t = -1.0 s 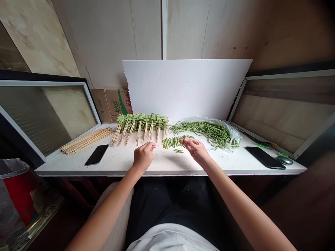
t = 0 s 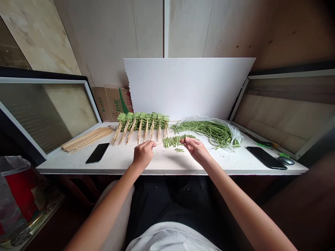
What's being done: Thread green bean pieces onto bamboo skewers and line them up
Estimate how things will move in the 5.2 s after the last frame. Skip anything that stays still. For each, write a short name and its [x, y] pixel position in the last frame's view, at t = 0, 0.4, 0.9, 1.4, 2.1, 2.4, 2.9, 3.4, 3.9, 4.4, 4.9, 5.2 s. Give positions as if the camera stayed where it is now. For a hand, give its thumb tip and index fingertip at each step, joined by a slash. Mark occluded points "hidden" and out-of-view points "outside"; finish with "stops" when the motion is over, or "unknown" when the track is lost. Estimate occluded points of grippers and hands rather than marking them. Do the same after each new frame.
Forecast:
short green bean piece: hidden hidden hidden hidden [183, 148] [183, 144] [185, 138] stops
right hand: [187, 139]/[185, 139] [186, 140]/[184, 140] [186, 139]/[184, 140] [180, 142]/[181, 143] [182, 151]/[180, 148] [183, 145]/[182, 146] [188, 137]/[186, 138] stops

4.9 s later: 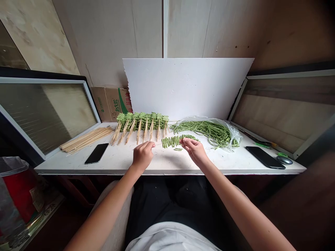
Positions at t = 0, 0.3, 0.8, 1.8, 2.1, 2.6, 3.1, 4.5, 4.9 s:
right hand: [184, 139]/[183, 139] [185, 137]/[184, 138] [184, 139]/[183, 140] [182, 141]/[181, 142] [182, 139]/[182, 143] [182, 141]/[181, 143] [182, 141]/[182, 144] [182, 150]/[178, 149] [180, 148]/[179, 149]

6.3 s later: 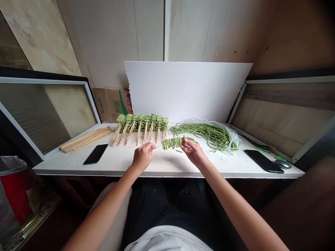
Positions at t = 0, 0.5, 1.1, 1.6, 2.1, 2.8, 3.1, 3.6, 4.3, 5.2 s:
bamboo skewer threaded with green beans: [169, 144] [170, 144] [170, 145] [169, 145] [169, 146] [169, 147] [169, 145] [169, 143] [165, 158] [163, 160]
left hand: [150, 148]/[155, 149] [150, 149]/[155, 149] [147, 151]/[156, 151] [145, 151]/[154, 150] [146, 151]/[154, 151] [145, 152]/[153, 152] [145, 151]/[154, 150] [148, 149]/[155, 149] [152, 155]/[154, 159] [153, 158]/[154, 160]
right hand: [185, 140]/[184, 139] [186, 141]/[185, 140] [186, 141]/[187, 143] [185, 142]/[186, 143] [184, 143]/[185, 144] [182, 144]/[183, 146] [183, 143]/[183, 145] [181, 144]/[181, 142] [179, 149]/[175, 148] [168, 162]/[167, 164]

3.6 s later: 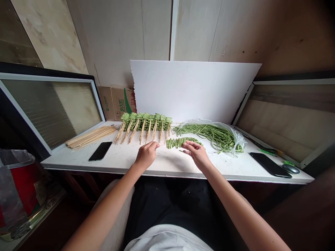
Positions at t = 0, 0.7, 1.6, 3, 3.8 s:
bamboo skewer threaded with green beans: [173, 143] [169, 157] [167, 159] stops
left hand: [152, 147]/[159, 148] [156, 154]/[157, 158] [156, 157]/[157, 159] [157, 157]/[157, 160] [143, 157]/[145, 159]
right hand: [185, 144]/[185, 142] [183, 149]/[179, 148] [171, 162]/[171, 164] [176, 161]/[174, 161] [191, 147]/[184, 147]

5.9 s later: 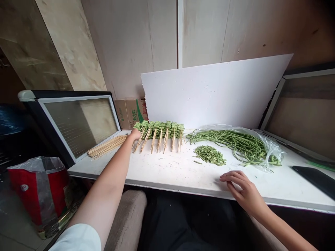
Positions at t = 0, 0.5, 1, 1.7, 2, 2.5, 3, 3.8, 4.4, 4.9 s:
right hand: [226, 180]/[221, 181] [227, 180]/[221, 182] [227, 181]/[222, 183] [226, 181]/[222, 183] [226, 181]/[222, 184] [226, 181]/[222, 184] [226, 181]/[222, 183] [197, 160]/[199, 163] stops

